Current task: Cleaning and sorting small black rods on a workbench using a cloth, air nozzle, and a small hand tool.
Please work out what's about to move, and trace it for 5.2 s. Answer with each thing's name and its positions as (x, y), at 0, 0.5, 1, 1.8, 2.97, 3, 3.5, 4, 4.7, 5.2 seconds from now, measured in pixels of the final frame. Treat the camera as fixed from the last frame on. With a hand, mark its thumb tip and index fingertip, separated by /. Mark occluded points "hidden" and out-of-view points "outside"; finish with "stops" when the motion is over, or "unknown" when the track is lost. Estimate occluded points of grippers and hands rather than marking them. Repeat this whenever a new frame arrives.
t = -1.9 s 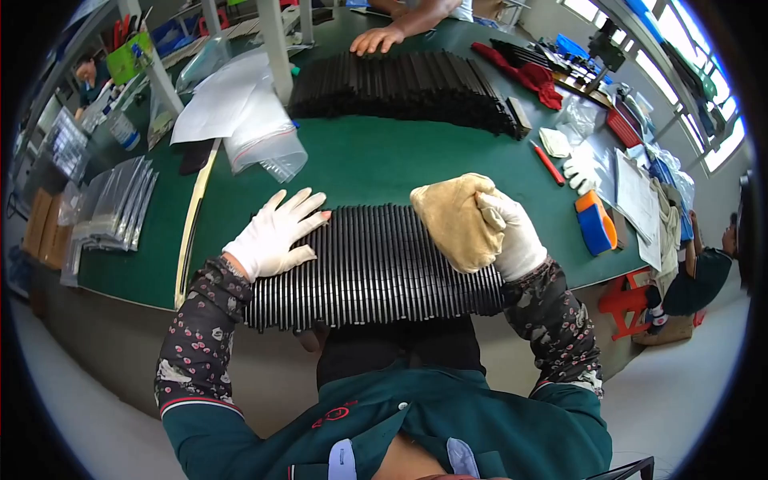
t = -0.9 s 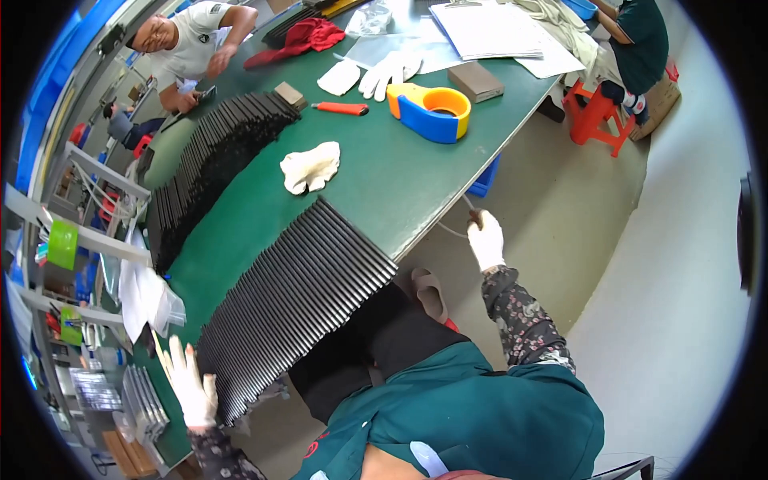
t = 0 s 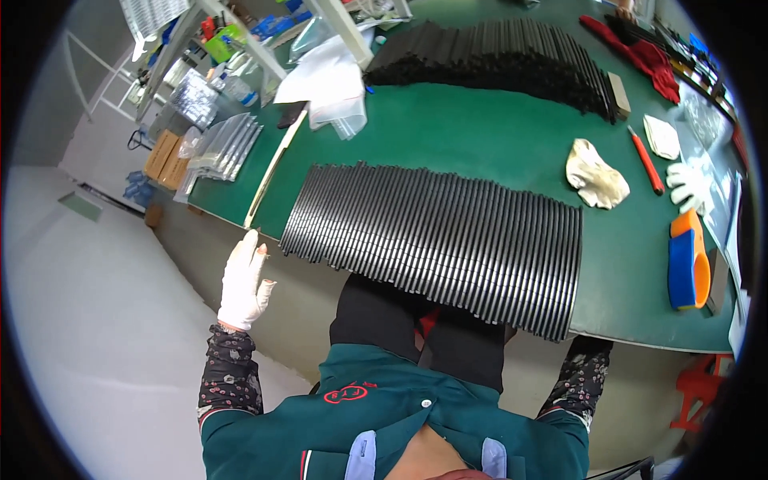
orange air blow gun with hose: hidden hidden (645, 339) (610, 320) (603, 288) (602, 288) (616, 283) (604, 282) (624, 291) (639, 297)
left hand: (275, 281)/(263, 243) (312, 266)/(308, 225) (310, 249)/(308, 210) (290, 244)/(284, 210) (305, 230)/(309, 198) (307, 228)/(312, 196) (305, 226)/(316, 193) (305, 225)/(317, 195) (306, 226)/(319, 194) (301, 232)/(317, 204)
right hand: (600, 304)/(597, 293) (616, 319)/(617, 309) (633, 325)/(638, 309) (649, 305)/(647, 303) (608, 271)/(616, 272) (605, 269)/(614, 267) (614, 268)/(609, 266) (601, 268)/(593, 268) (616, 302)/(621, 304) (636, 314)/(638, 310)

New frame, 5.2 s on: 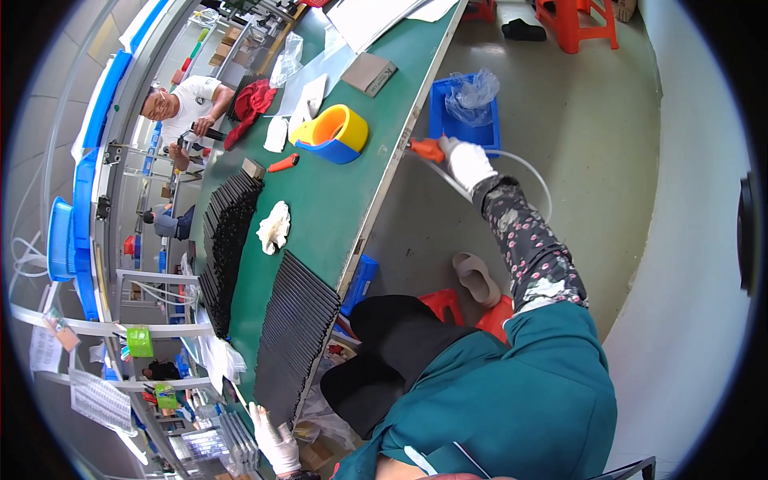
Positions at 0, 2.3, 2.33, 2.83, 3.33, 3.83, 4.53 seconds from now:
orange air blow gun with hose: (427, 150) (481, 255) (485, 255) (508, 251) (463, 260) (427, 268) (411, 320)
left hand: (277, 425)/(258, 407) (336, 270)/(325, 239) (337, 269)/(326, 238) (335, 268)/(329, 243) (337, 266)/(327, 237) (312, 315)/(295, 286) (314, 309)/(297, 281)
right hand: (445, 152)/(444, 148) (488, 265)/(469, 256) (493, 265)/(475, 255) (513, 258)/(502, 246) (474, 273)/(457, 255) (448, 281)/(424, 265) (420, 318)/(397, 304)

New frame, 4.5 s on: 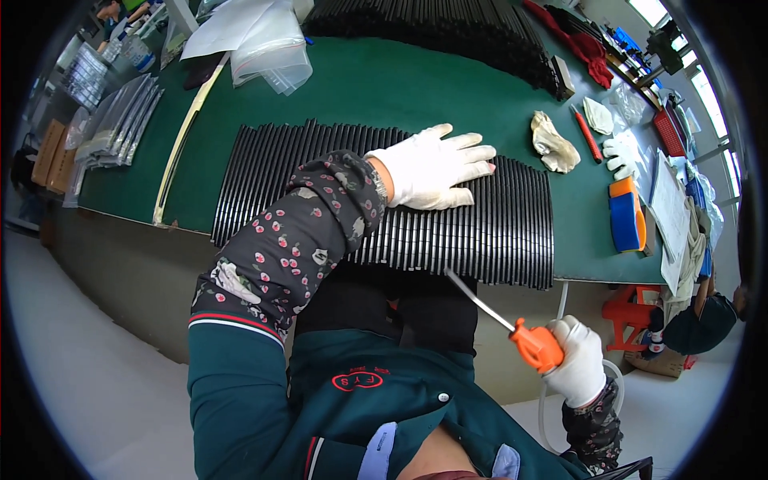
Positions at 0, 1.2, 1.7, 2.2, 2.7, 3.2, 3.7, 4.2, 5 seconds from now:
orange air blow gun with hose: (536, 346) (500, 321) (471, 306) (447, 317) (525, 331) (582, 313) (547, 274) (547, 246) (533, 222)
left hand: (465, 201)/(487, 165) (374, 183)/(393, 140) (282, 187)/(294, 142) (285, 182)/(297, 138) (272, 179)/(283, 131) (224, 134)/(228, 100) (174, 143)/(175, 113) (167, 155)/(163, 121) (158, 185)/(150, 149)
right hand: (543, 353)/(550, 332) (500, 336)/(505, 309) (474, 324)/(478, 299) (460, 322)/(464, 299) (514, 326)/(522, 300) (572, 295)/(578, 293) (542, 255)/(543, 255) (544, 231)/(540, 224) (527, 203)/(518, 205)

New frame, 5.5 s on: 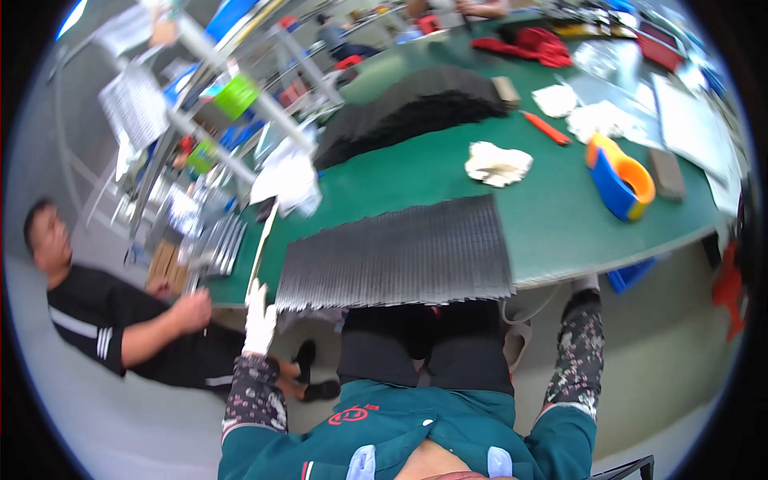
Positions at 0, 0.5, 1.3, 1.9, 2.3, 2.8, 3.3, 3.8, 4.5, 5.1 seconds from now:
row of black rods: (396, 257) (396, 257) (387, 274) (387, 274) (385, 268) (372, 257) (372, 262) (358, 258) (329, 260) (294, 257)
left hand: (271, 309)/(263, 285) (292, 305)/(279, 284) (403, 335)/(408, 290) (431, 349)/(441, 292) (446, 347)/(458, 290) (394, 329)/(403, 297) (318, 286)/(315, 257) (286, 294)/(282, 275) (294, 301)/(291, 269) (265, 298)/(282, 263)
right hand: (543, 230)/(539, 221) (643, 258)/(642, 252) (485, 335)/(488, 261) (487, 336)/(479, 264) (475, 328)/(490, 256) (473, 326)/(454, 257) (418, 299)/(405, 249) (391, 364)/(361, 329) (346, 335)/(319, 305) (318, 367)/(296, 345)

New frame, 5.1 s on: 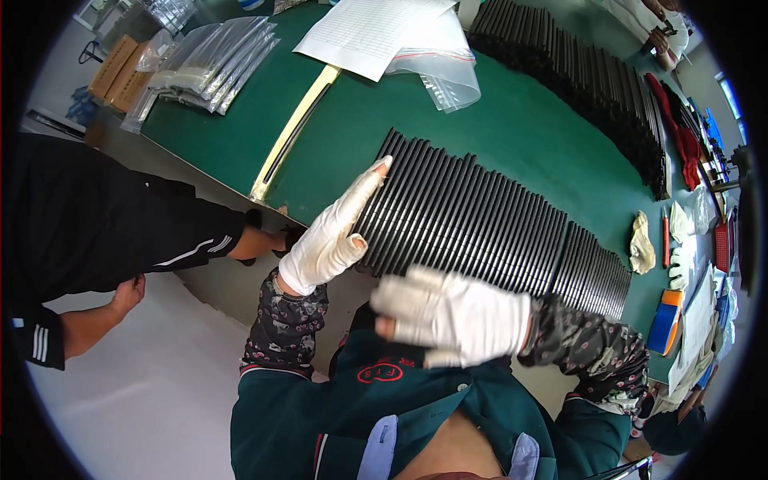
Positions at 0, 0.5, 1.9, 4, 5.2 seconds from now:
row of black rods: (498, 238) (478, 228) (546, 273) (522, 257) (528, 256)
left hand: (364, 247)/(379, 161) (339, 238)/(363, 151) (404, 294)/(408, 209) (431, 312)/(438, 234) (480, 370)/(517, 337)
right hand: (420, 373)/(376, 323) (392, 293)/(372, 221) (561, 455)/(570, 440) (472, 335)/(494, 282) (528, 294)/(532, 240)

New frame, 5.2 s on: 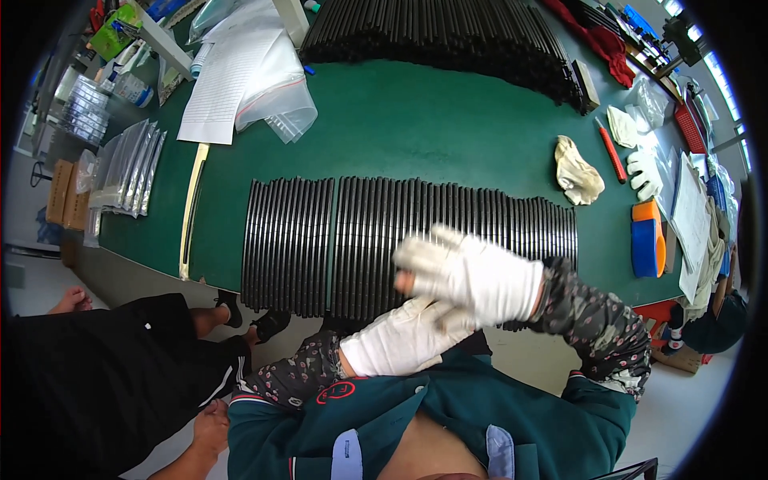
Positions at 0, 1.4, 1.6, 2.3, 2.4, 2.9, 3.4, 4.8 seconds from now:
row of black rods: (410, 248) (396, 246) (392, 247) (398, 249) (403, 250) (415, 247) (431, 253) (456, 258)
left hand: (437, 365)/(463, 323) (454, 366)/(478, 322) (454, 357)/(486, 321) (420, 356)/(452, 306) (414, 357)/(448, 310) (403, 349)/(427, 308) (417, 342)/(436, 303) (484, 365)/(522, 318)
right hand: (449, 280)/(424, 225) (405, 259)/(379, 204) (428, 173)/(421, 122) (484, 322)/(490, 246) (470, 351)/(475, 282) (456, 371)/(440, 316) (496, 285)/(502, 227) (527, 338)/(558, 274)

